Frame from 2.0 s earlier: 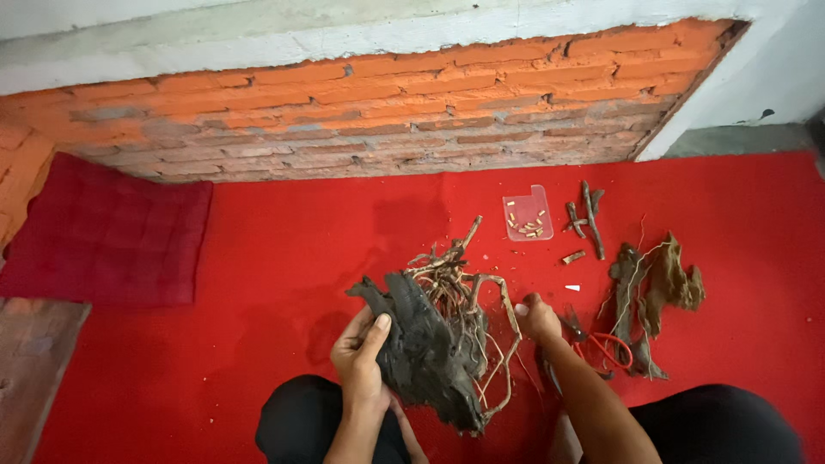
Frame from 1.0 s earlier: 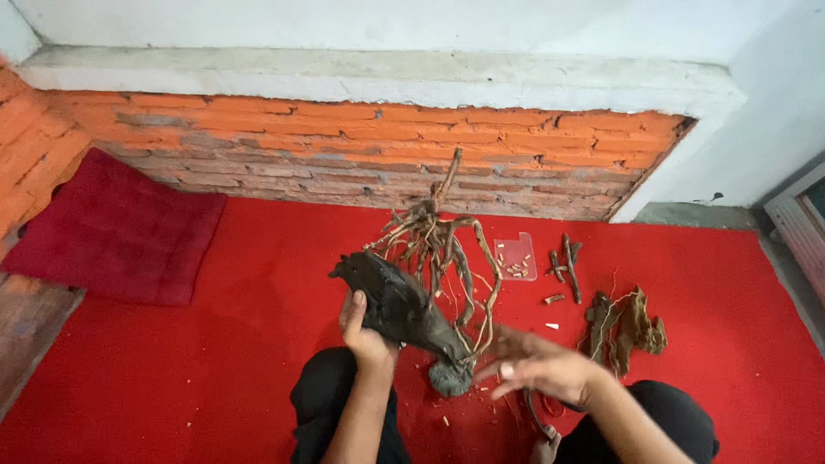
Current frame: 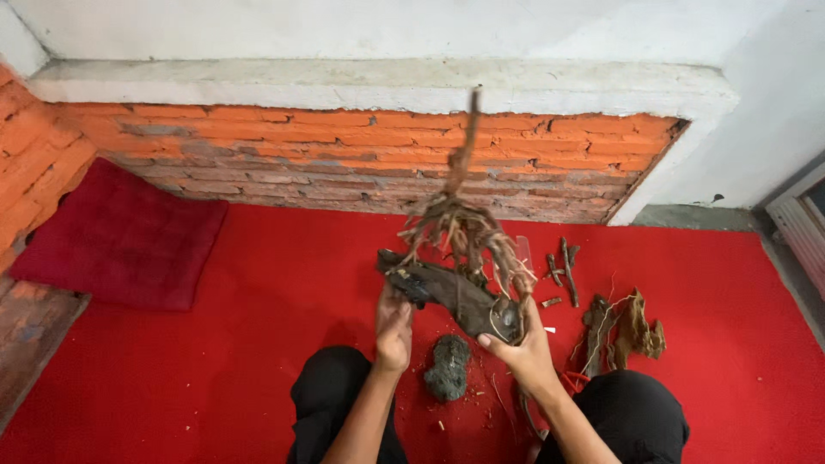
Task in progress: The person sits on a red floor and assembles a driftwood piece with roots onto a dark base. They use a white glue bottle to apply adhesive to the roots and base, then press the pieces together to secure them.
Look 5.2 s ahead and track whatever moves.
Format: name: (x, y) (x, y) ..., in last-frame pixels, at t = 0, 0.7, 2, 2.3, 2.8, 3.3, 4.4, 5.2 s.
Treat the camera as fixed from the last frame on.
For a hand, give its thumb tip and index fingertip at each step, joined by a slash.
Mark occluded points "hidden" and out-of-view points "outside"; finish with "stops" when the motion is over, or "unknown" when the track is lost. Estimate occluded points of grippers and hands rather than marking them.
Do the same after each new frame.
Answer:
driftwood root tree on dark base: (458, 268) (454, 278) (482, 284) (491, 284) (499, 285) (512, 290) (497, 291) (496, 290)
left hand: (409, 311)/(408, 276) (438, 308)/(405, 281) (485, 333)/(431, 297) (498, 337)/(443, 300) (497, 340)/(445, 298) (486, 339)/(434, 292) (489, 301)/(449, 268) (484, 309)/(456, 288)
right hand: (482, 341)/(502, 301) (489, 327)/(490, 300) (523, 315)/(498, 297) (529, 313)/(497, 303) (536, 316)/(508, 305) (541, 317)/(518, 302) (533, 322)/(517, 304) (531, 320)/(514, 307)

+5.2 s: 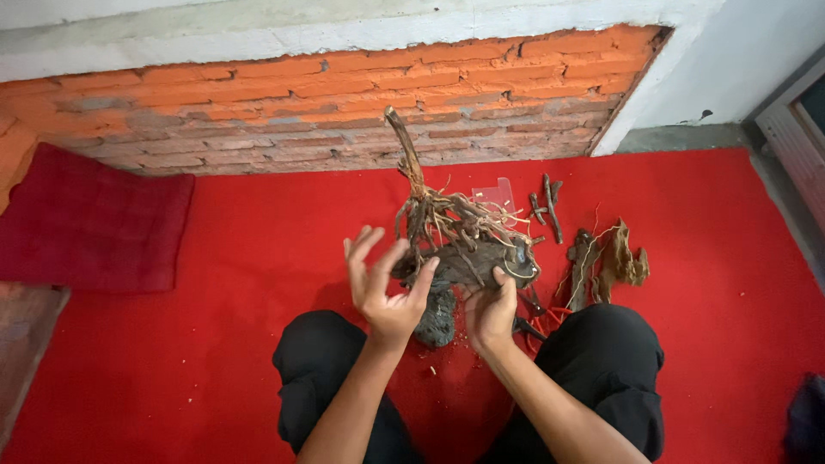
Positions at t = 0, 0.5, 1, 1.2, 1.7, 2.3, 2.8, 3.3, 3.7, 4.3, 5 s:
driftwood root tree on dark base: (462, 242) (462, 242) (462, 243) (462, 242) (461, 244) (460, 243) (461, 244) (469, 241) (461, 243) (458, 237) (446, 253)
left hand: (441, 266)/(408, 247) (440, 258)/(430, 251) (435, 257)/(425, 252) (433, 257)/(422, 250) (437, 261)/(410, 241) (423, 258)/(405, 240) (430, 260)/(411, 240) (458, 236)/(452, 226) (437, 265)/(406, 224) (386, 274)/(381, 258) (402, 279)/(414, 261)
right hand: (499, 270)/(482, 257) (498, 270)/(483, 256) (497, 269)/(481, 254) (497, 272)/(479, 257) (497, 269)/(478, 255) (498, 272)/(481, 259) (498, 271)/(481, 259) (497, 272)/(481, 258) (500, 268)/(477, 258) (502, 263)/(471, 271) (495, 266)/(465, 263)

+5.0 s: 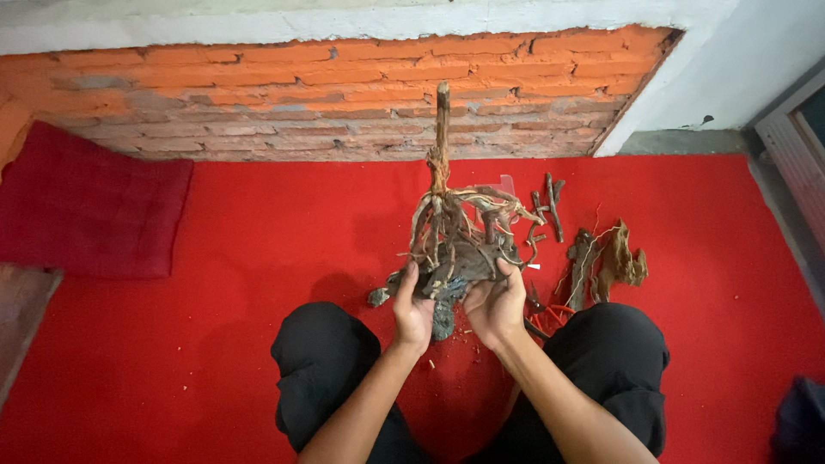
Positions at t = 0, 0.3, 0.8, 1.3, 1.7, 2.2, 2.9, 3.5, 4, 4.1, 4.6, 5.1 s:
driftwood root tree on dark base: (458, 242) (450, 234) (438, 233) (424, 250) (423, 254) (420, 256) (427, 255) (424, 244) (436, 244) stops
black pruning shears: (534, 330) (534, 330) (534, 330) (534, 330) (534, 330) (534, 330) (534, 330) (534, 330) (534, 330) (534, 330) (530, 310) (514, 312)
left hand: (413, 267)/(424, 249) (397, 261)/(414, 254) (358, 274)/(351, 276) (403, 298)/(391, 288) (408, 298)/(396, 289) (381, 239)/(368, 221) (382, 228)/(378, 202) (394, 229)/(394, 209) (402, 231)/(394, 205) stops
right hand: (507, 256)/(476, 253) (496, 256)/(473, 268) (470, 245)/(453, 247) (451, 253)/(440, 251) (449, 255)/(438, 255) (443, 250)/(436, 255) (449, 257)/(445, 263) (472, 283)/(462, 296) (496, 308)/(507, 309) (498, 305)/(499, 306) (492, 304)/(490, 302) (483, 328)/(475, 329)

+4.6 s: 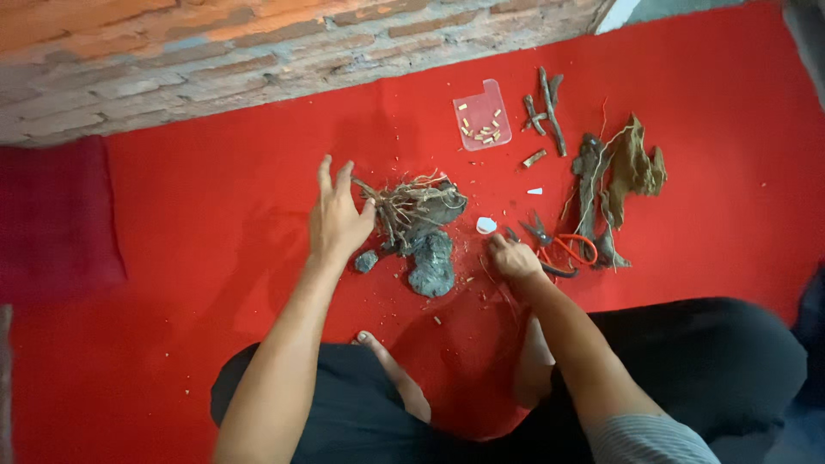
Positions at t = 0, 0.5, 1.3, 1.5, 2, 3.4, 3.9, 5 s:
driftwood root tree on dark base: (418, 210) (415, 217) (405, 229) (402, 229) (405, 222) stops
black pruning shears: (539, 262) (522, 275) (482, 303) stops
thin root twig: hidden (477, 282) (436, 243) (425, 234) (416, 235) (412, 241) stops
left hand: (372, 212)/(353, 173) (372, 217)/(352, 174) (367, 228)/(346, 184) (364, 229)/(343, 183) (361, 229)/(341, 182) (364, 238)/(333, 195) (363, 239)/(333, 196) (369, 225)/(355, 183)
right hand: (494, 258)/(492, 254) (487, 284)/(479, 286) (437, 252)/(434, 236) (421, 237)/(418, 228) (411, 234)/(407, 225) (409, 240)/(409, 230) stops

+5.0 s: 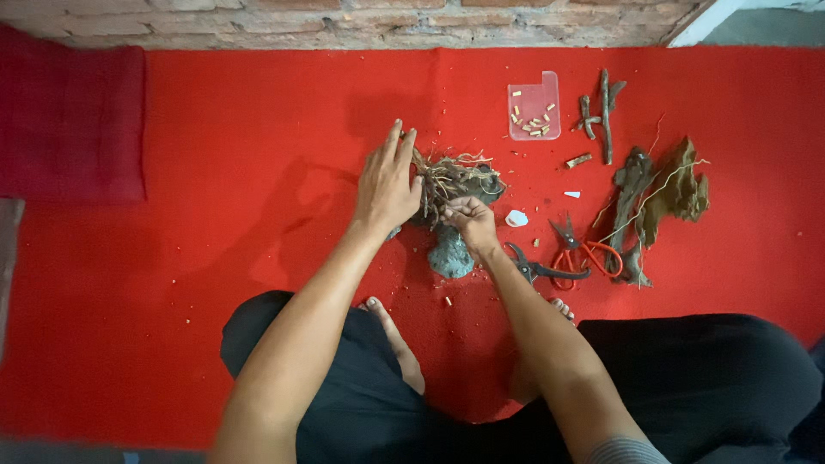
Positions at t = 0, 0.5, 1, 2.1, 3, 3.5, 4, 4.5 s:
driftwood root tree on dark base: (452, 184) (453, 183) (453, 183) (456, 188) (457, 181) (462, 160) (469, 118) (443, 140)
left hand: (418, 186)/(415, 138) (418, 186)/(415, 139) (418, 185)/(414, 137) (416, 185)/(413, 134) (423, 182)/(397, 103) (371, 141)/(304, 85) (387, 188)/(369, 171) (396, 193)/(399, 174)
right hand: (444, 213)/(448, 201) (443, 213)/(448, 200) (444, 216)/(447, 202) (456, 209)/(460, 213) (455, 192)/(457, 207) (474, 173)/(478, 185) (489, 155)/(486, 172) (451, 181)/(456, 215)

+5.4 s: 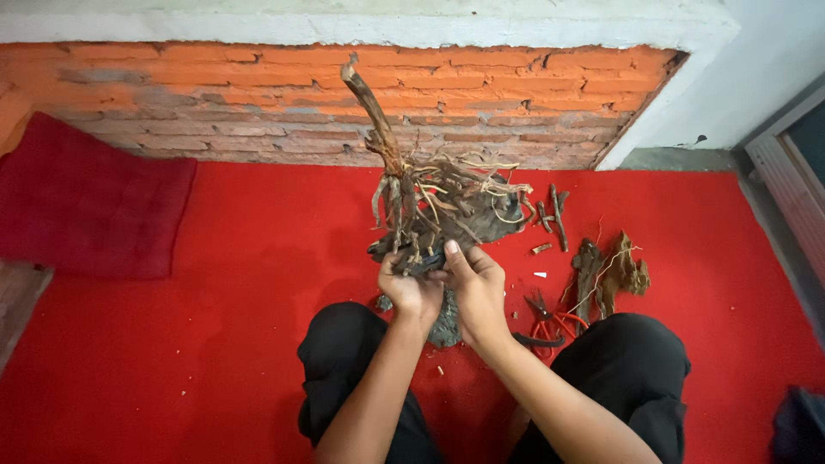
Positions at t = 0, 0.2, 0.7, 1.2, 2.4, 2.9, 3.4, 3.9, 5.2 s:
driftwood root tree on dark base: (438, 210) (433, 212) (429, 211) (422, 211) (426, 213) (427, 213) (425, 217) (413, 222) (451, 236)
thin root twig: hidden hidden (423, 236) (418, 239) (473, 219) (475, 219) (508, 231) (449, 285) (444, 354)
left hand: (405, 255)/(412, 250) (396, 252)/(411, 253) (399, 258)/(396, 252) (399, 258)/(396, 254) (404, 260)/(395, 246) (406, 262)/(397, 249) (395, 263)/(385, 248) (389, 267)/(381, 254) (398, 261)/(417, 246)
right hand: (451, 248)/(449, 269) (448, 267)/(440, 269) (418, 261)/(426, 253) (408, 263)/(411, 267) (455, 226)/(458, 229) (457, 228)/(458, 231) (486, 245)/(484, 240) (443, 310)/(441, 310) (493, 285)/(495, 240)

